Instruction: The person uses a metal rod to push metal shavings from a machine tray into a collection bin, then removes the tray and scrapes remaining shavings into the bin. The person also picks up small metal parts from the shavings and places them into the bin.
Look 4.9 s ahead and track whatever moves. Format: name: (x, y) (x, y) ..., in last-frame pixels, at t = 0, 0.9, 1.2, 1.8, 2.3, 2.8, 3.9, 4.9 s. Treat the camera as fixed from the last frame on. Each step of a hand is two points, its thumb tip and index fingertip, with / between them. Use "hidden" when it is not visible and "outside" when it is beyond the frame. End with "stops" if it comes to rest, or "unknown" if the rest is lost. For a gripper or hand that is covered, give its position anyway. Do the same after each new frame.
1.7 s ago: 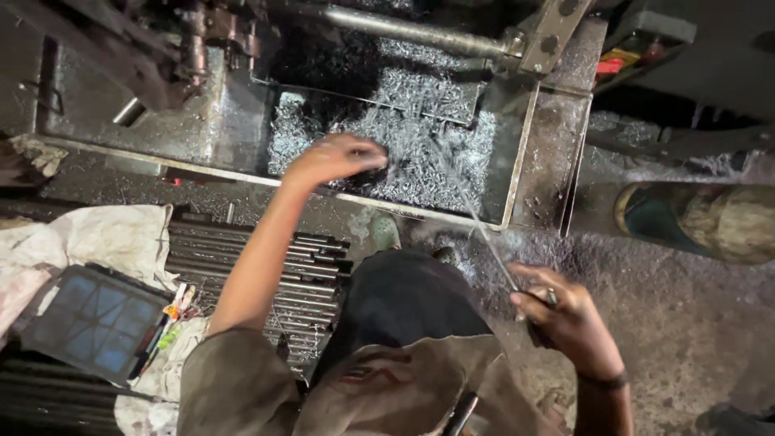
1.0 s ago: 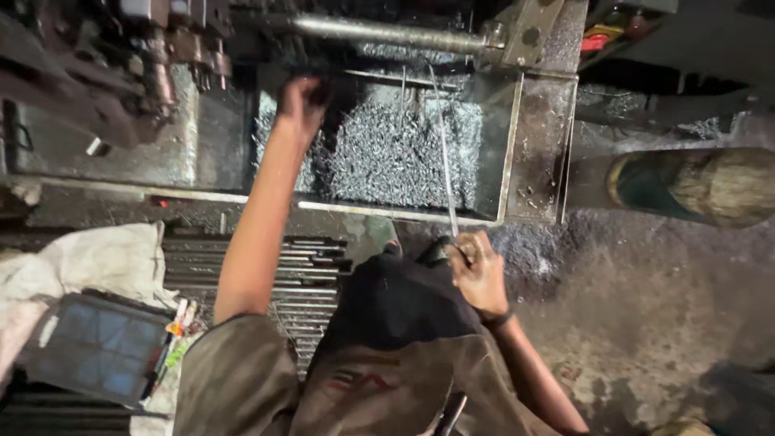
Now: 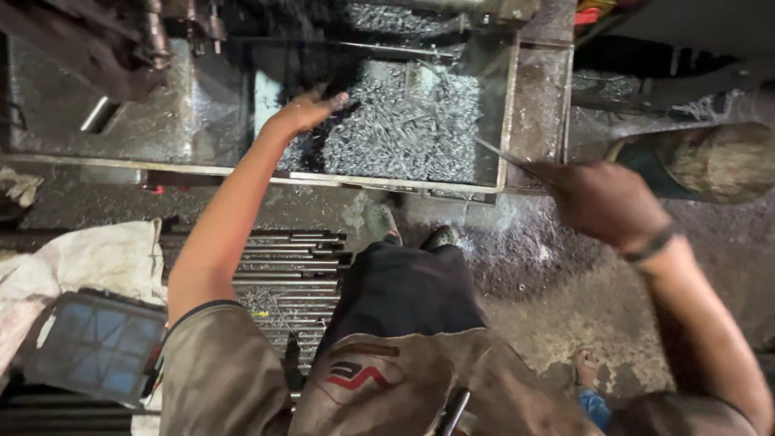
long thin metal rod: (506, 157) (481, 190) (458, 185) hidden hidden hidden hidden hidden
large clump of metal shavings: (394, 131) (394, 131) (394, 131) (394, 131) (394, 131) (364, 135) (305, 142) (370, 109)
left hand: (350, 96)/(328, 84) (329, 105)/(308, 91) (333, 111)/(304, 101) (361, 121)/(329, 111) (346, 122)/(322, 109) (339, 118)/(312, 115) (284, 112)/(285, 114) (321, 58)/(316, 69)
right hand: (559, 184)/(524, 162) (507, 165)/(495, 170) (438, 130)/(453, 124) (415, 124)/(440, 110) (414, 135)/(442, 124) (393, 120)/(417, 115) (324, 96)/(352, 109) (409, 71)/(389, 72)

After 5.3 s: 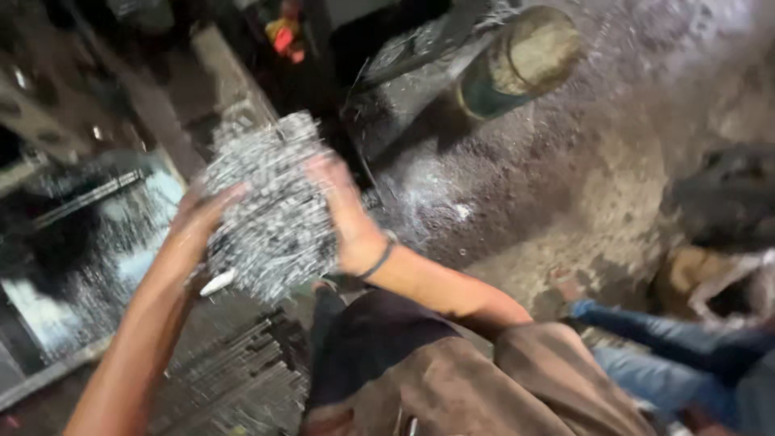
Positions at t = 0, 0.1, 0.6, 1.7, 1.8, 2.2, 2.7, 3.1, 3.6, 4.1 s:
large clump of metal shavings: (269, 208) (339, 189) (367, 137) hidden hidden hidden hidden hidden hidden hidden
small handful of metal shavings: hidden hidden hidden hidden hidden (116, 258) (141, 266) (170, 259) (108, 290) (112, 250)
left hand: (240, 192)/(214, 179) (318, 170)/(304, 152) (352, 123)/(322, 99) (102, 275)/(85, 266) (110, 266)/(93, 259) (137, 280)/(125, 247) (143, 300)/(126, 259) (175, 297)/(154, 259) (125, 306)/(114, 264) (142, 277)/(96, 233)
right hand: (315, 163)/(298, 159) (389, 147)/(355, 147) (384, 119)/(391, 104) (118, 258)/(109, 239) (83, 265)/(70, 235) (90, 292)/(86, 256) (151, 276)/(150, 257) (184, 273)/(172, 228) (95, 298)/(78, 291) (130, 258)/(93, 229)

